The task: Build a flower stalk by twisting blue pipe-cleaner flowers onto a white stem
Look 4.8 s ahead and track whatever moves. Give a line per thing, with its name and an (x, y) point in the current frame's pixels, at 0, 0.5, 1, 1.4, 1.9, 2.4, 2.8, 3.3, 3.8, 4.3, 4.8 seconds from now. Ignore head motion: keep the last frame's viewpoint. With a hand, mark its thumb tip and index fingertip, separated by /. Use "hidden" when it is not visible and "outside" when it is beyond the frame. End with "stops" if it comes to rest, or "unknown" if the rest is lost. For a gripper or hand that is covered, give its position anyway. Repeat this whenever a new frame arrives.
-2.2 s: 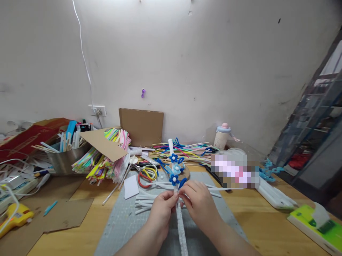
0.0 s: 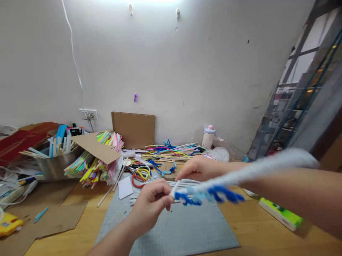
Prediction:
white pipe-cleaner stem with blue flowers: (197, 192) (164, 174) (165, 174) (173, 174) (194, 214) (167, 183) (166, 176) (184, 194) (192, 217) (166, 175) (167, 175)
left hand: (176, 195)/(172, 204) (169, 177)/(166, 183) (168, 175)/(165, 180) (163, 178)/(166, 182) (173, 205)/(170, 209) (170, 189)/(168, 197) (167, 181)/(164, 184) (169, 190)/(173, 196) (175, 212)/(172, 211) (168, 180)/(166, 185) (171, 180)/(168, 180)
right hand: (183, 178)/(178, 183) (182, 186)/(176, 190) (170, 182)/(167, 193) (180, 185)/(178, 190) (178, 184)/(173, 188) (174, 182)/(170, 186) (173, 189)/(173, 194) (176, 182)/(176, 184) (176, 199)/(176, 200) (170, 183)/(172, 188) (169, 185)/(169, 191)

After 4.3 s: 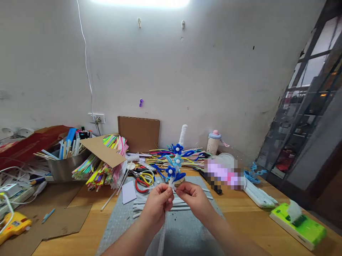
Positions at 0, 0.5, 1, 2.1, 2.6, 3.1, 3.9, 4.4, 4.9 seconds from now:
white pipe-cleaner stem with blue flowers: (171, 181) (172, 181) (169, 181) (171, 189) stops
left hand: (173, 187)/(171, 191) (175, 186)/(173, 187) (173, 186)/(170, 189) (175, 198)/(173, 200) (177, 196)/(175, 203) (175, 196)/(173, 198) (176, 195)/(175, 202) stops
right hand: (175, 190)/(177, 195) (173, 191)/(174, 197) (173, 193)/(174, 198) (174, 188)/(174, 191) stops

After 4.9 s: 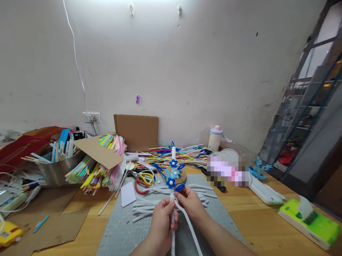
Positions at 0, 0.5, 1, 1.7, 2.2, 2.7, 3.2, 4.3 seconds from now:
white pipe-cleaner stem with blue flowers: (172, 191) (173, 191) (174, 191) (166, 188) (164, 185) (164, 185) (166, 186) (166, 178)
left hand: (177, 198)/(175, 204) (176, 199)/(175, 204) (177, 198)/(176, 206) (170, 192)/(170, 198) (169, 190)/(169, 196) (170, 190)/(169, 196) (171, 192)/(171, 198) (161, 189)/(164, 187)
right hand: (174, 192)/(174, 191) (174, 191)/(175, 193) (174, 191)/(176, 193) (171, 195)/(175, 204) (175, 192)/(177, 203) (175, 190)/(174, 201) (174, 193)/(176, 202) (177, 199)/(177, 207)

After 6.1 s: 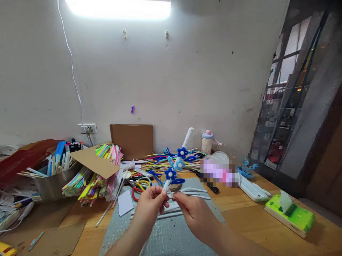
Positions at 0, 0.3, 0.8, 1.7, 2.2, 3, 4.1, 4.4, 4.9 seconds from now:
white pipe-cleaner stem with blue flowers: (168, 183) (168, 183) (166, 182) (160, 182) (159, 188) (167, 186) (167, 184) (159, 181) (155, 189)
left hand: (170, 191)/(166, 195) (169, 190)/(166, 196) (166, 188)/(166, 191) (162, 189)/(162, 193) (164, 192)/(163, 193) (170, 193)/(168, 199) (162, 197)/(161, 199) (161, 189)/(161, 191) (160, 198)/(158, 198)
right hand: (179, 202)/(172, 205) (176, 201)/(175, 210) (179, 207)/(175, 212) (172, 197)/(169, 202) (168, 201)/(165, 206) (177, 195)/(175, 200) unknown

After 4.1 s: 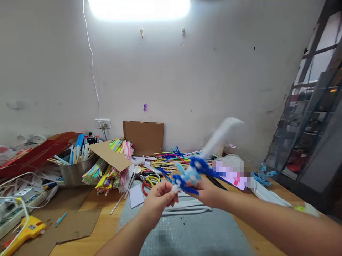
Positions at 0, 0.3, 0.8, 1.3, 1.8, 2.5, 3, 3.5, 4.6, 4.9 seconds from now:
white pipe-cleaner stem with blue flowers: (182, 181) (172, 177) (167, 185) (164, 184) (164, 185) (168, 188) (169, 183) (172, 187) stops
small light blue pipe-cleaner flower: hidden hidden (185, 176) (184, 174) (190, 164) (188, 185) (189, 185) (184, 200) (189, 200) (187, 202)
left hand: (177, 192)/(176, 194) (174, 185)/(173, 186) (172, 193)/(170, 193) (170, 194)/(168, 196) (170, 194)/(167, 197) (174, 198)/(172, 200) (174, 190)/(173, 191) (177, 195)/(176, 197) stops

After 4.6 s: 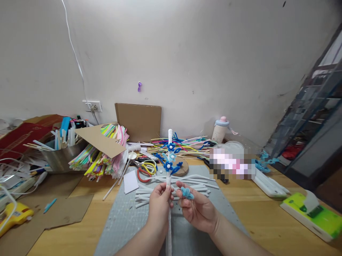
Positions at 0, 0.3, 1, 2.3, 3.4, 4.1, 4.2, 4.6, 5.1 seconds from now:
small light blue pipe-cleaner flower: (186, 193) (183, 196) (174, 200) (175, 190) (177, 191) (183, 182) (184, 182) (182, 183) (180, 181)
right hand: (189, 192)/(180, 185) (186, 196)/(180, 185) (175, 195)/(176, 190) (176, 193)/(173, 193) (176, 194)/(174, 195) (181, 185)/(182, 190) (182, 184)/(182, 189) (180, 185)/(181, 191) (183, 182)/(181, 183)

